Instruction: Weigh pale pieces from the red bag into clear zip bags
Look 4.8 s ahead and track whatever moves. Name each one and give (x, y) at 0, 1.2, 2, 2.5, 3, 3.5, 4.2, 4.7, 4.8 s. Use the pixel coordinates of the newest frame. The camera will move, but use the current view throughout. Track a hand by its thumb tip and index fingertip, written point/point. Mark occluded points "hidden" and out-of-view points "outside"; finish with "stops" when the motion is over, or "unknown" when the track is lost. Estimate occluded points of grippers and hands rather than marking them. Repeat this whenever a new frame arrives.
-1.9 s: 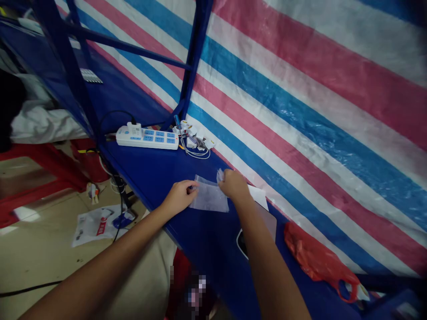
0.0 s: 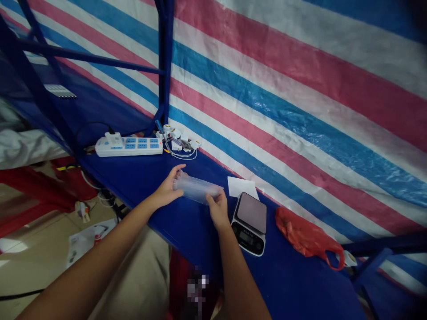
stack of clear zip bags: (197, 188) (201, 185) (201, 184) (202, 172) (203, 166) stops
clear zip bag: hidden hidden hidden hidden hidden hidden hidden (254, 230) (253, 239)
left hand: (183, 193)/(186, 167) (184, 189)/(188, 179) (188, 187)/(181, 171) (193, 175)/(190, 167) (191, 168)/(188, 159) (207, 173)/(206, 160) (218, 160)/(221, 157) (267, 216)/(281, 199) (271, 224)/(291, 204)
right hand: (207, 194)/(210, 188) (210, 198)/(215, 185) (217, 191)/(224, 186) (225, 188)/(230, 184) (211, 191)/(213, 184) (213, 191)/(213, 186) (222, 190)/(223, 185) (280, 220)/(265, 209) (279, 227)/(266, 218)

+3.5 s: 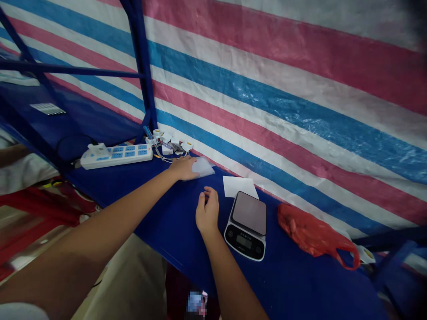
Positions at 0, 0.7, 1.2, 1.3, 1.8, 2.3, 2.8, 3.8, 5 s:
clear zip bag: hidden hidden (240, 238) (240, 248) (280, 314) outside outside outside outside
left hand: (199, 175)/(197, 162) (206, 161)/(209, 157) (256, 220)/(270, 199) (261, 229)/(281, 204) (311, 311)/(326, 284) (312, 293)/outside outside outside outside
right hand: (204, 194)/(203, 188) (211, 193)/(212, 187) (269, 224)/(251, 213) (270, 231)/(254, 222) (319, 290)/(307, 284) (322, 316)/outside (295, 306)/outside (371, 269)/(369, 270) (371, 228)/(384, 227)

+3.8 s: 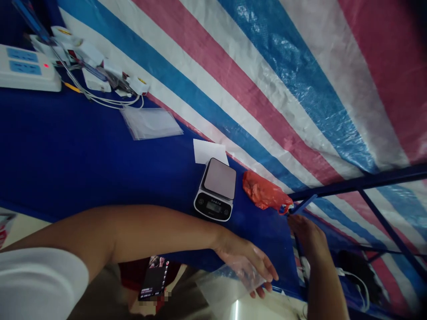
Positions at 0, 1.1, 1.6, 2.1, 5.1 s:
clear zip bag: (230, 284) (229, 276) (228, 280) (228, 280) (228, 274)
red plastic bag: (266, 192) (274, 192) (274, 201) (263, 199) hidden
left hand: (271, 289)/(276, 283) (269, 288)/(270, 278) (268, 289)/(269, 280) (267, 292)/(268, 282) (265, 278)/(265, 276)
right hand: (300, 216)/(297, 216) (308, 190)/(314, 189) (309, 205)/(313, 202) (285, 206)/(284, 203) unknown

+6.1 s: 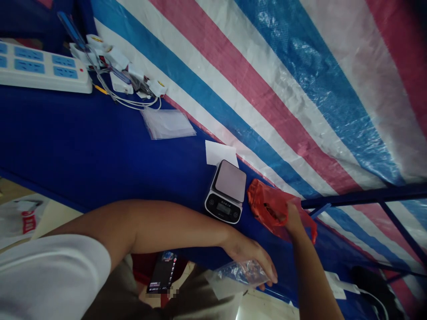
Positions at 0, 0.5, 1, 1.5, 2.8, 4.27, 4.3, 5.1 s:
clear zip bag: (237, 277) (240, 281) (241, 278) (243, 276) (238, 276) (243, 273) stops
handful of pale pieces: hidden hidden (284, 258) (290, 256) (284, 243) (279, 248) (279, 247) (300, 249)
left hand: (278, 288)/(275, 282) (271, 291)/(279, 282) (264, 290)/(277, 283) (265, 285)/(275, 280) (268, 280)/(277, 276) (269, 277)/(272, 267) (269, 277)/(272, 267) (266, 275)/(277, 255)
right hand: (273, 207)/(274, 205) (286, 209)/(283, 210) (271, 258)/(265, 249) (272, 253)/(268, 248) (274, 244)/(280, 226) (270, 247)/(266, 233) (270, 247)/(266, 234) (289, 246)/(287, 235)

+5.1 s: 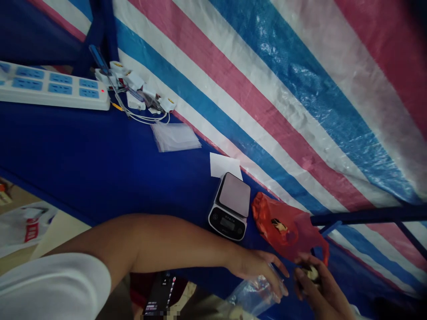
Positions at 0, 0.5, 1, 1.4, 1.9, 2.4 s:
handful of pale pieces: (312, 274) (299, 268) (300, 277) (297, 272) (304, 260) hidden
left hand: (275, 303)/(286, 279) (278, 304)/(283, 275) (280, 308)/(290, 286) (279, 308)/(293, 285) (279, 310)/(295, 290) (287, 302)/(291, 285)
right hand: (299, 270)/(296, 257) (294, 262)/(291, 255) (284, 270)/(281, 267) (288, 268)/(285, 268) (304, 259)/(299, 254) (166, 305)/(175, 277)

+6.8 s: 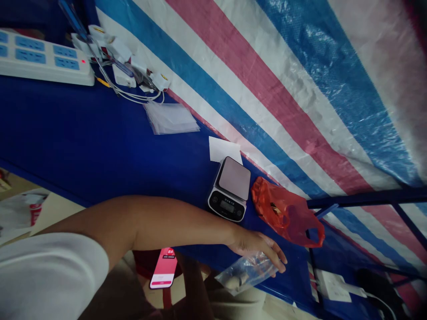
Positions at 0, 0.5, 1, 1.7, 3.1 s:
clear zip bag: (246, 273) (246, 273) (290, 236) (242, 181) (242, 181)
pale piece: (232, 283) (233, 283) (256, 229) (240, 171) (240, 171)
left hand: (288, 278)/(286, 264) (287, 276)/(285, 262) (329, 276)/(356, 250) (238, 128)/(235, 135) (227, 139)/(222, 146)

